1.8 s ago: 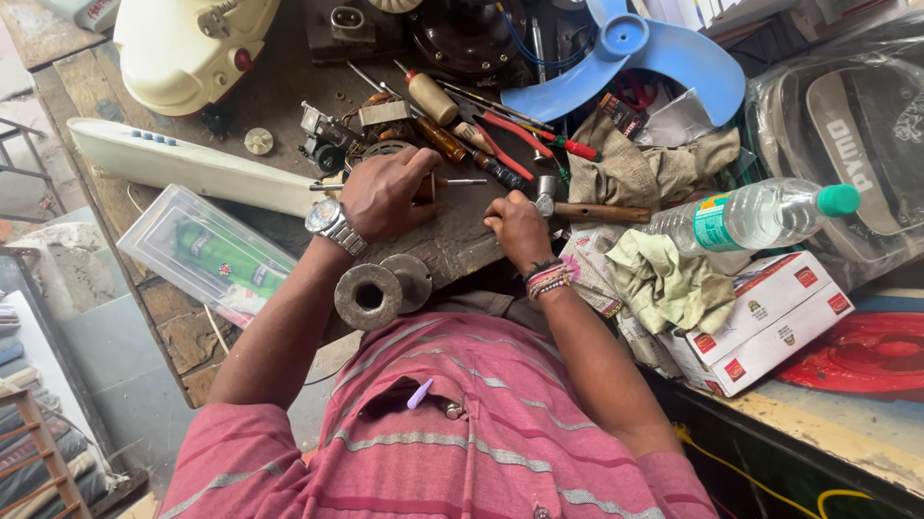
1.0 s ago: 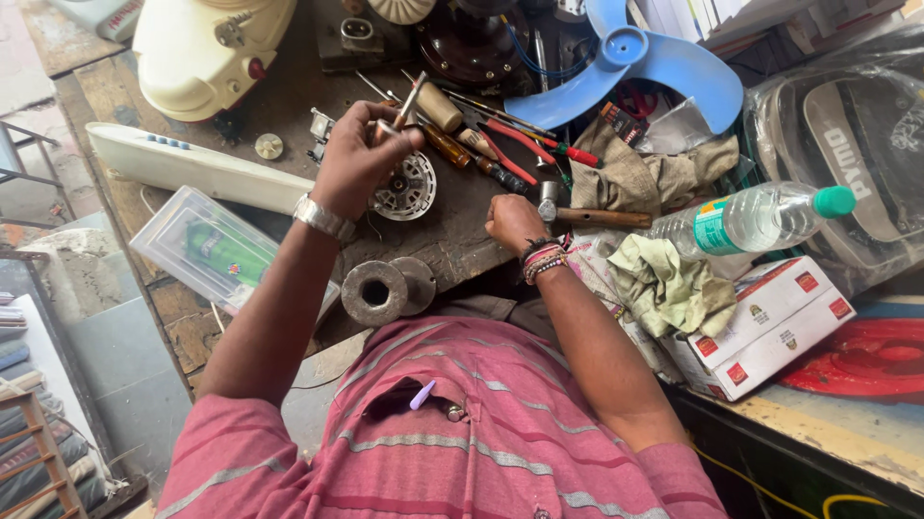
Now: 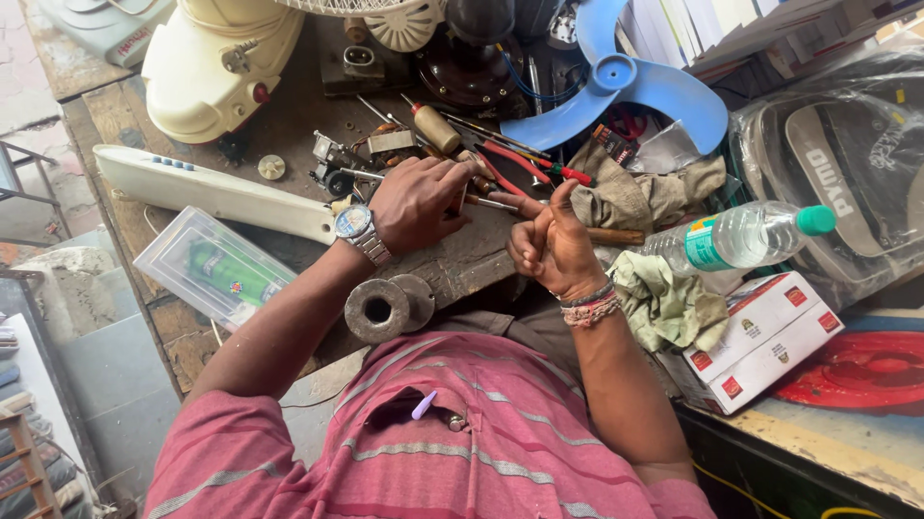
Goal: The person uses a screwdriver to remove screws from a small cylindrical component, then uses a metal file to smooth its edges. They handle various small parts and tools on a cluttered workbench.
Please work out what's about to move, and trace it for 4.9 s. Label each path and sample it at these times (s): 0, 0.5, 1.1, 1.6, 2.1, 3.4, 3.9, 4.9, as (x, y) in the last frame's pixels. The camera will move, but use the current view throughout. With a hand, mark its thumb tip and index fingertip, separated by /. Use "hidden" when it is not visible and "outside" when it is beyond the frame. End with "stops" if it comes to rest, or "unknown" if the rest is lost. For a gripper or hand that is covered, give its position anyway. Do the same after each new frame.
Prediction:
metal motor rotor with long shaft: (450, 193) (452, 195) (452, 198) (451, 200) (450, 200) (436, 149) (470, 168) (455, 183)
left hand: (463, 221)/(475, 166) (462, 220)/(477, 162) (461, 222)/(469, 193) (461, 223)/(471, 194) (457, 222)/(467, 191) (427, 114)/(451, 127) (459, 135)/(476, 143) (449, 181)/(462, 168)
right hand: (579, 181)/(492, 198) (575, 183)/(483, 201) (574, 179)/(480, 202) (576, 182)/(483, 203) (576, 179)/(483, 202) (509, 222)/(485, 234) (481, 216)/(472, 205) (487, 223)/(494, 208)

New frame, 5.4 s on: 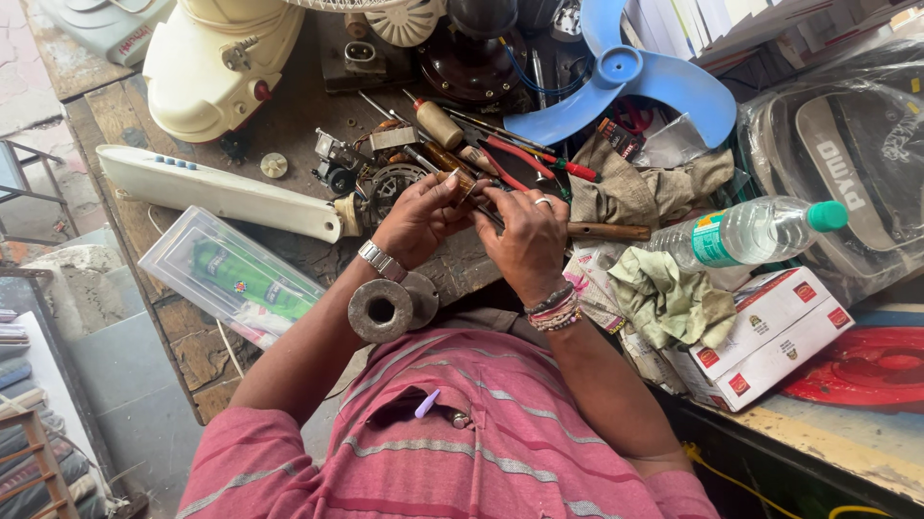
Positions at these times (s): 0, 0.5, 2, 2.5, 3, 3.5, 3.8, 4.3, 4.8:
metal motor rotor with long shaft: (469, 195) (460, 196) (432, 191) (455, 192) (393, 133) (396, 140) (422, 153) (446, 178) (441, 199)
left hand: (449, 177)/(464, 177) (456, 202)/(467, 177) (439, 212)/(442, 168) (457, 215)/(471, 170) (378, 117)/(387, 124) (392, 135)/(394, 123) (425, 160)/(426, 142) (463, 196)/(449, 158) (449, 217)/(453, 178)
right hand: (475, 216)/(490, 193) (473, 217)/(477, 209) (508, 209)/(513, 193) (492, 200)/(495, 189) (510, 195)/(514, 183) (502, 198)/(507, 186) (485, 210)/(489, 192) (521, 212)/(525, 199) (518, 197)/(518, 183)

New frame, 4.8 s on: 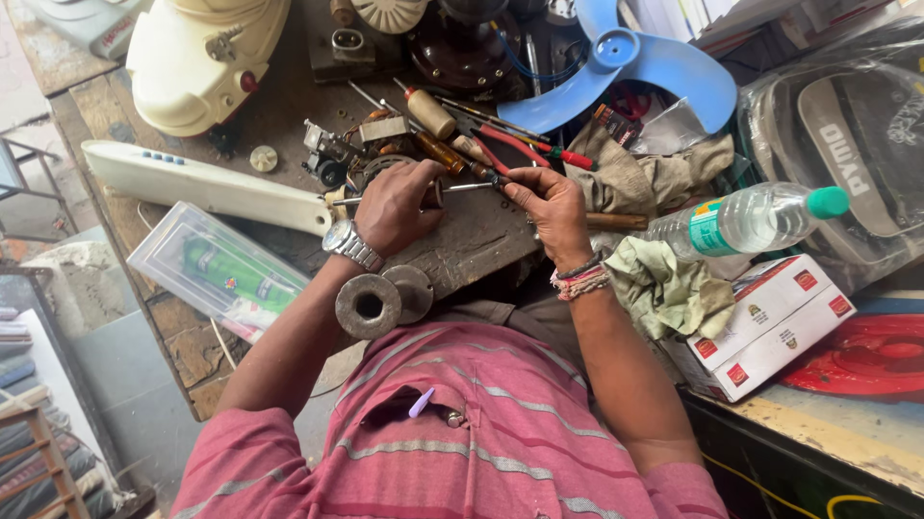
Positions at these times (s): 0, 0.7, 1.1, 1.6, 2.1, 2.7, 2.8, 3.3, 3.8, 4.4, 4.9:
left hand: (439, 211)/(441, 172) (450, 218)/(463, 177) (436, 218)/(445, 184) (433, 218)/(443, 174) (431, 218)/(444, 168) (441, 221)/(453, 167) (440, 218)/(453, 165) (440, 223)/(467, 186) (442, 222)/(467, 193) (445, 221)/(462, 195) (445, 223)/(463, 184)
right hand: (509, 189)/(509, 174) (493, 207)/(500, 180) (504, 202)/(502, 200) (495, 190)/(500, 187) (480, 205)/(486, 189) (482, 207)/(487, 172) (532, 172)/(491, 188) (544, 169)/(472, 200) (550, 169)/(478, 204) (496, 195)/(486, 216) (526, 180)/(480, 203)

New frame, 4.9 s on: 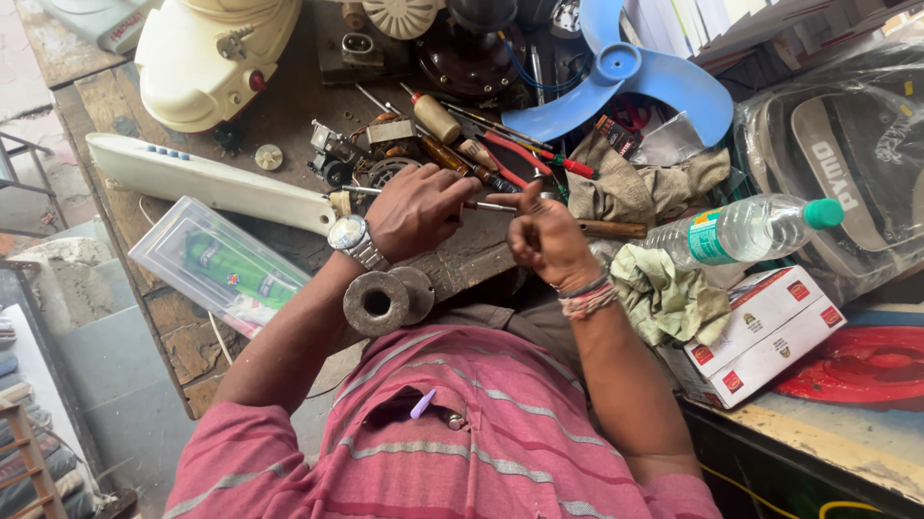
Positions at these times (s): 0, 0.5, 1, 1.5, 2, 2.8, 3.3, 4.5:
metal motor rotor with long shaft: (452, 202) (451, 202) (451, 203) (427, 190) (399, 182) (399, 136) (396, 137) (411, 159)
left hand: (455, 223)/(476, 186) (454, 221)/(472, 181) (453, 222)/(471, 182) (430, 215)/(442, 167) (406, 205)/(412, 149) (411, 150)/(402, 101) (409, 151)/(402, 103) (418, 180)/(423, 124)
right hand: (537, 184)/(490, 206) (560, 178)/(484, 203) (563, 180)/(483, 206) (567, 194)/(601, 164) (597, 192)/(620, 188) (636, 143)/(647, 135) (651, 85)/(661, 77) (467, 229)/(486, 210)

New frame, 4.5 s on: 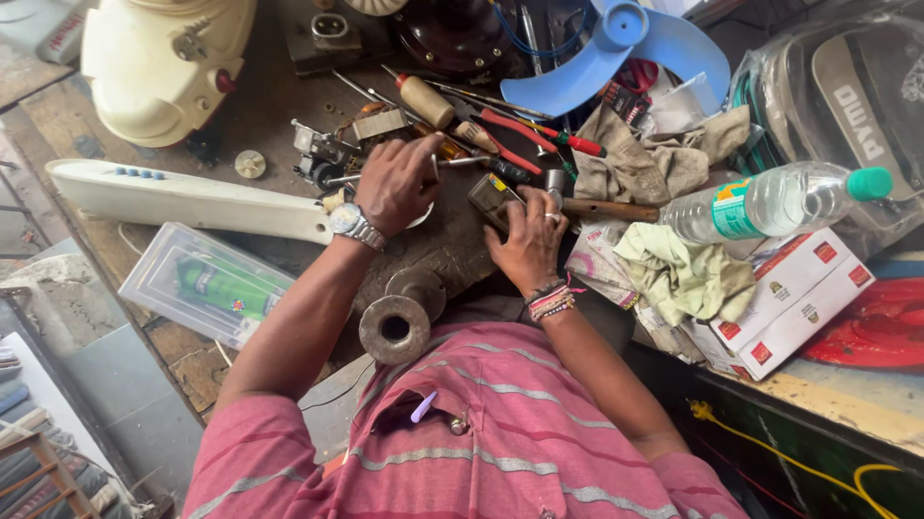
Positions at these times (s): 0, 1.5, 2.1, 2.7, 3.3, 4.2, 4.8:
metal motor rotor with long shaft: (426, 167) (429, 177) (401, 124) (423, 145) (419, 143) (420, 139) (440, 156)
small lidded box of washers: (495, 202) (482, 208) (482, 214) stops
left hand: (434, 187)/(437, 130) (437, 195)/(442, 134) (408, 117)/(397, 94) (413, 125)/(424, 129) (412, 130)/(415, 130) (419, 131)/(418, 126) (450, 159)/(441, 138)
right hand: (487, 230)/(506, 209) (488, 223)/(490, 215) (488, 224)/(493, 218) (495, 219)/(499, 214) (497, 216)/(498, 211) (522, 188)/(526, 173) (482, 195)/(489, 178)

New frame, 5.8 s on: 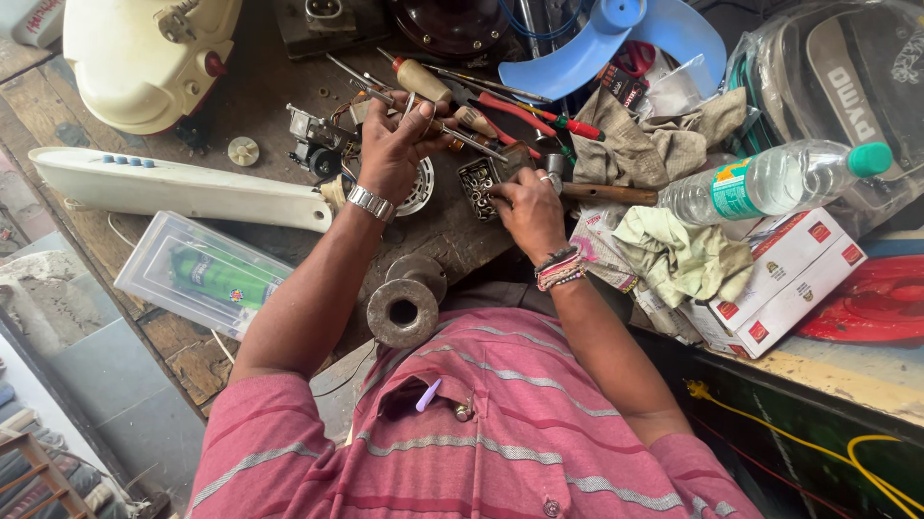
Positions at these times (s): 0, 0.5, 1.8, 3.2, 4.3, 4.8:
metal motor rotor with long shaft: (417, 115) (405, 105) (461, 180) (441, 144) (462, 183) (505, 230)
small lidded box of washers: (484, 187) (484, 187) (484, 187) (485, 192) (644, 99) (644, 99)
left hand: (421, 105)/(406, 95) (421, 101)/(404, 86) (477, 202)/(477, 157) (456, 170)/(443, 110) (475, 207)/(488, 157) (494, 239)/(529, 191)
right hand: (493, 202)/(492, 189) (492, 203)/(492, 190) (526, 171)/(525, 160) (485, 198)/(505, 178) (565, 143)/(577, 117) (488, 249)/(509, 195)

